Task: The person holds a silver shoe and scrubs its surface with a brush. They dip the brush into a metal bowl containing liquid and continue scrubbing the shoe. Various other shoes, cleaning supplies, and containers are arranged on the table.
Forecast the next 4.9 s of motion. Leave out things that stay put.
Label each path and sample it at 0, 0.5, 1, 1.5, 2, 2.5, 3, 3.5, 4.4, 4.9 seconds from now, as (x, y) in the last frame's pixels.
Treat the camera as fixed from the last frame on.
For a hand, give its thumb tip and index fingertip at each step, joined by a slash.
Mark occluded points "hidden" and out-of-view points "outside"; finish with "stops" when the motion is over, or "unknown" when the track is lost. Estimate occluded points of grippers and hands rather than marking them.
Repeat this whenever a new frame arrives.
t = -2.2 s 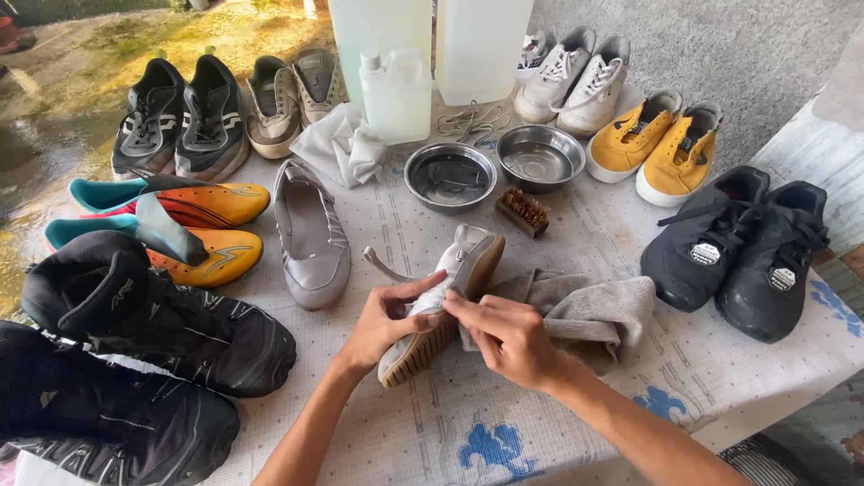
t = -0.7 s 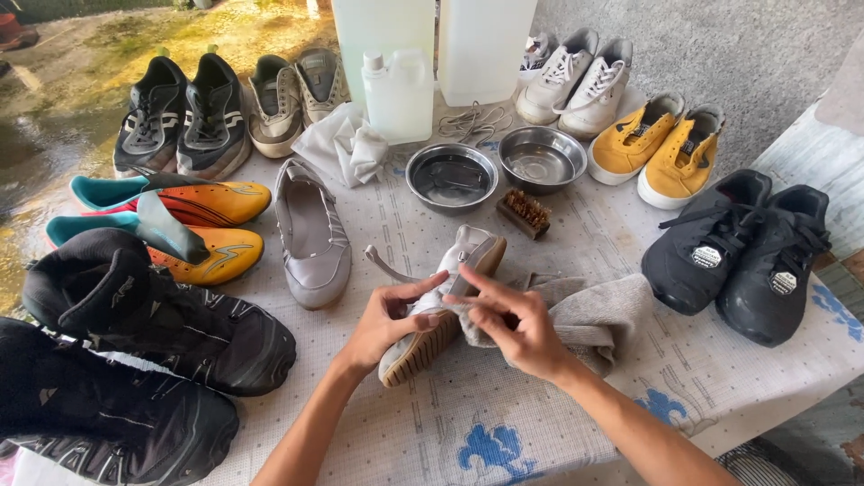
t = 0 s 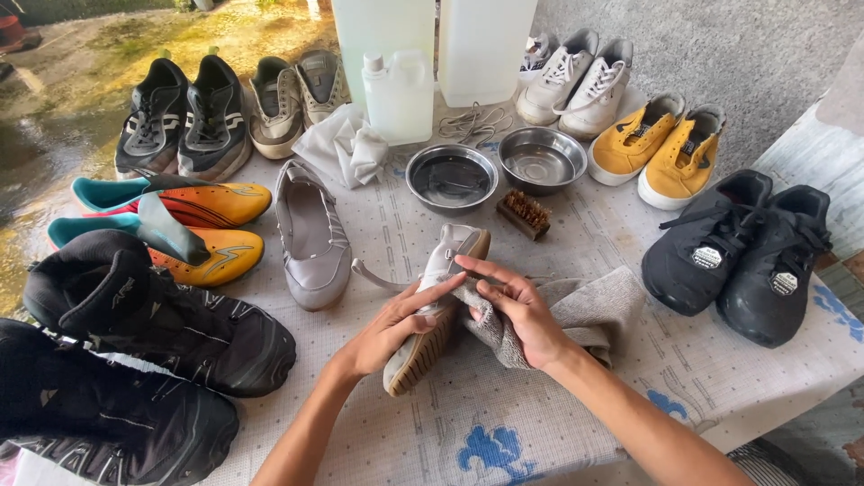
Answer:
gray cloth: (574, 316) (575, 315) (593, 314) stops
left hand: (436, 321)/(467, 268) (436, 329)/(470, 277) (440, 329)/(429, 233) (431, 333)/(421, 239) (441, 344)/(431, 240) stops
right hand: (480, 283)/(462, 255) (486, 285)/(468, 255) (487, 297)/(461, 266) (495, 293)/(457, 266) (513, 272)/(488, 234) (518, 260)/(513, 226) (489, 310)/(450, 295) (514, 281)/(487, 243) (524, 273)/(499, 239) (485, 326)/(447, 314)

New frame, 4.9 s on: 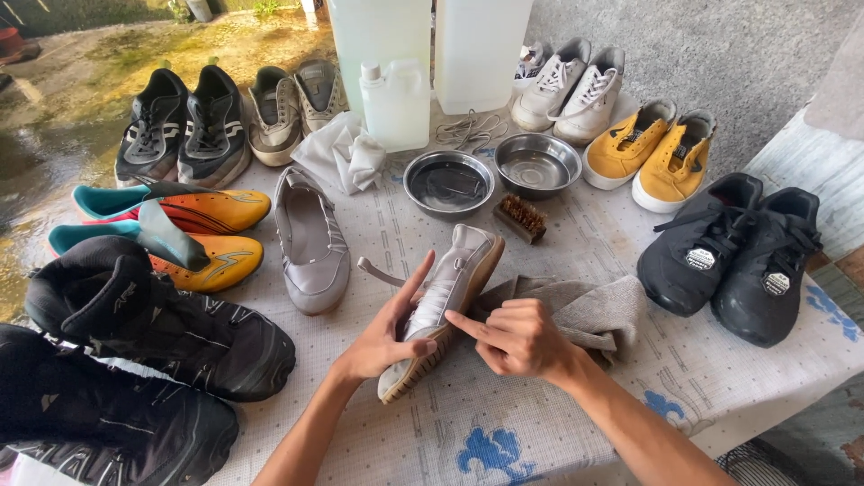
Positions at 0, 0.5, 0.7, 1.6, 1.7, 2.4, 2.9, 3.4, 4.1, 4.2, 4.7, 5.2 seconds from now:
left hand: (436, 345)/(428, 242) (433, 352)/(437, 255) (435, 356)/(440, 259) (430, 354)/(437, 260) (428, 353)/(436, 257) (430, 355)/(438, 260) (429, 353)/(439, 260) (427, 352)/(439, 258) (429, 362)/(441, 263) stops
right hand: (483, 329)/(445, 317) (517, 278)/(496, 243) (487, 313)/(456, 290) (487, 317)/(456, 298) (481, 332)/(443, 324) (493, 309)/(458, 297) (497, 298)/(463, 277) (504, 288)/(475, 255) (505, 295)/(476, 269) (521, 276)/(497, 242) (517, 282)/(489, 256) (535, 271)/(506, 245)

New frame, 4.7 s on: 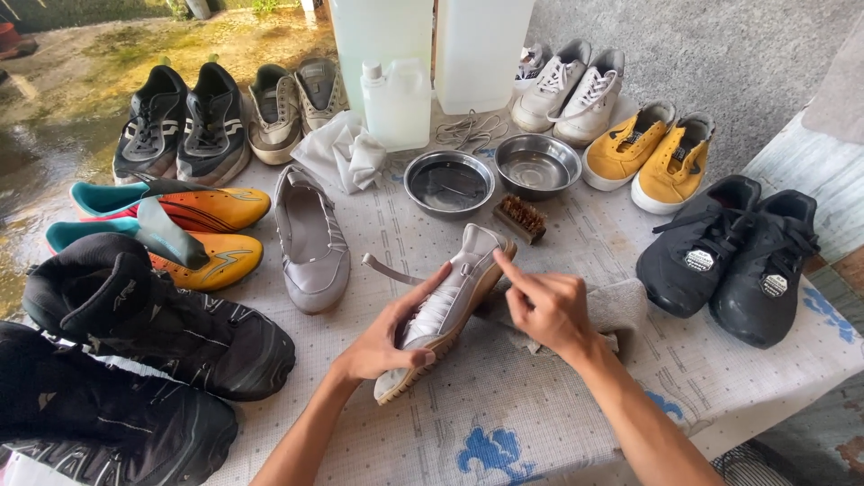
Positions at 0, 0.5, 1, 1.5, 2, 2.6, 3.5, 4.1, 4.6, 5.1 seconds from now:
right hand: (518, 281)/(490, 255) (535, 271)/(507, 244) (518, 285)/(491, 259) (485, 324)/(450, 305) (505, 296)/(478, 270) (489, 317)/(455, 294) (489, 318)/(458, 298) (493, 312)/(465, 287) (458, 356)/(439, 333) (482, 323)/(452, 298)

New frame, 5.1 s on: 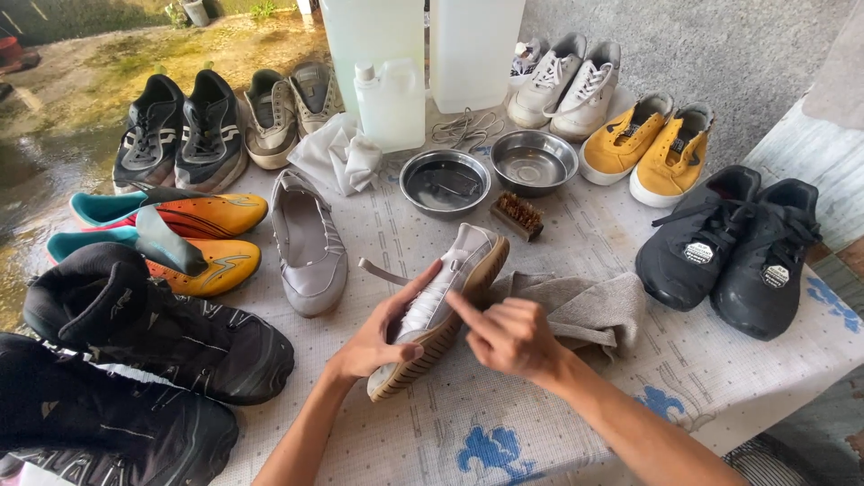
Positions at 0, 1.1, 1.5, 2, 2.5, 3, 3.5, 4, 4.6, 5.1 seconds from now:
right hand: (479, 323)/(448, 298) (470, 333)/(436, 309) (471, 334)/(438, 308) (507, 292)/(475, 264) (495, 302)/(464, 274) (493, 303)/(464, 271) (513, 286)/(492, 249) (499, 301)/(473, 264) (476, 343)/(440, 322) (461, 359)/(438, 335)

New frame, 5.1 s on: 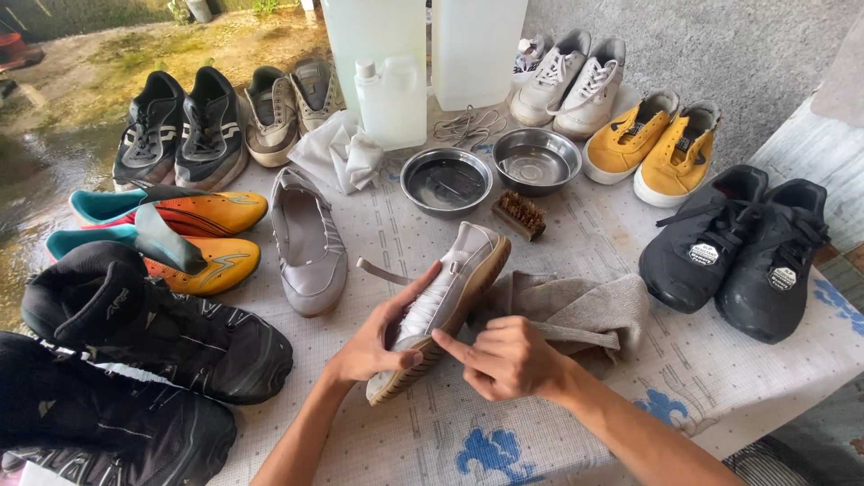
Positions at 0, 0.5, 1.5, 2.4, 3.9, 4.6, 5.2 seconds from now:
silver shoe with strap: (440, 312) (427, 305) (419, 305) (422, 306) (418, 305) (415, 320) (418, 321)
wooden scrub brush: (520, 216) (520, 216) (520, 216) (485, 156) (429, 107) (456, 163) (452, 154)
left hand: (421, 358)/(440, 266) (407, 348)/(420, 251) (404, 356)/(421, 256) (405, 357)/(428, 259) (397, 357)/(425, 261) (390, 366)/(426, 274) (394, 373)/(432, 280)
right hand: (461, 359)/(438, 336) (528, 255)/(519, 245) (477, 173)/(489, 175) (485, 155)/(500, 130) (431, 104)/(439, 91) (461, 146)/(462, 134) (451, 155)/(465, 133)

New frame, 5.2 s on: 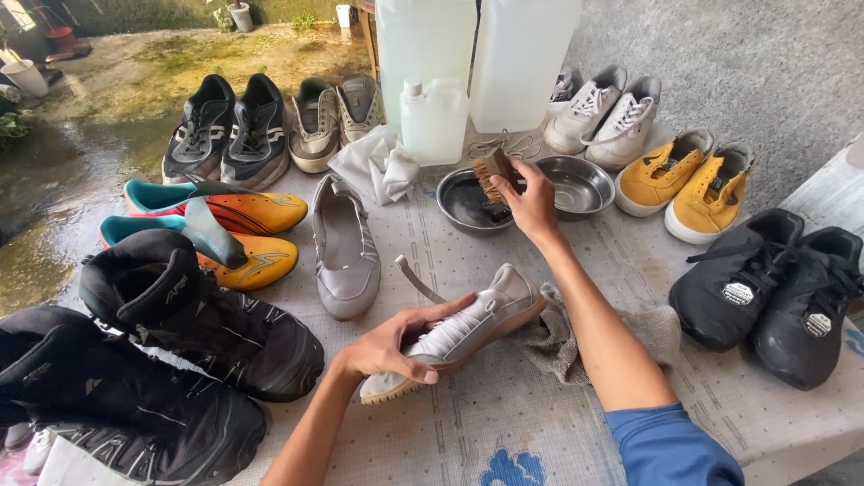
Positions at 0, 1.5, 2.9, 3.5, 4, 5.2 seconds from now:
wooden scrub brush: (494, 174) (474, 160) (494, 170) (485, 189) (486, 153) hidden
right hand: (491, 175)/(505, 155) (480, 169)/(479, 144) (495, 172)/(493, 147) (483, 189)/(481, 163) (488, 162)/(482, 132) unknown

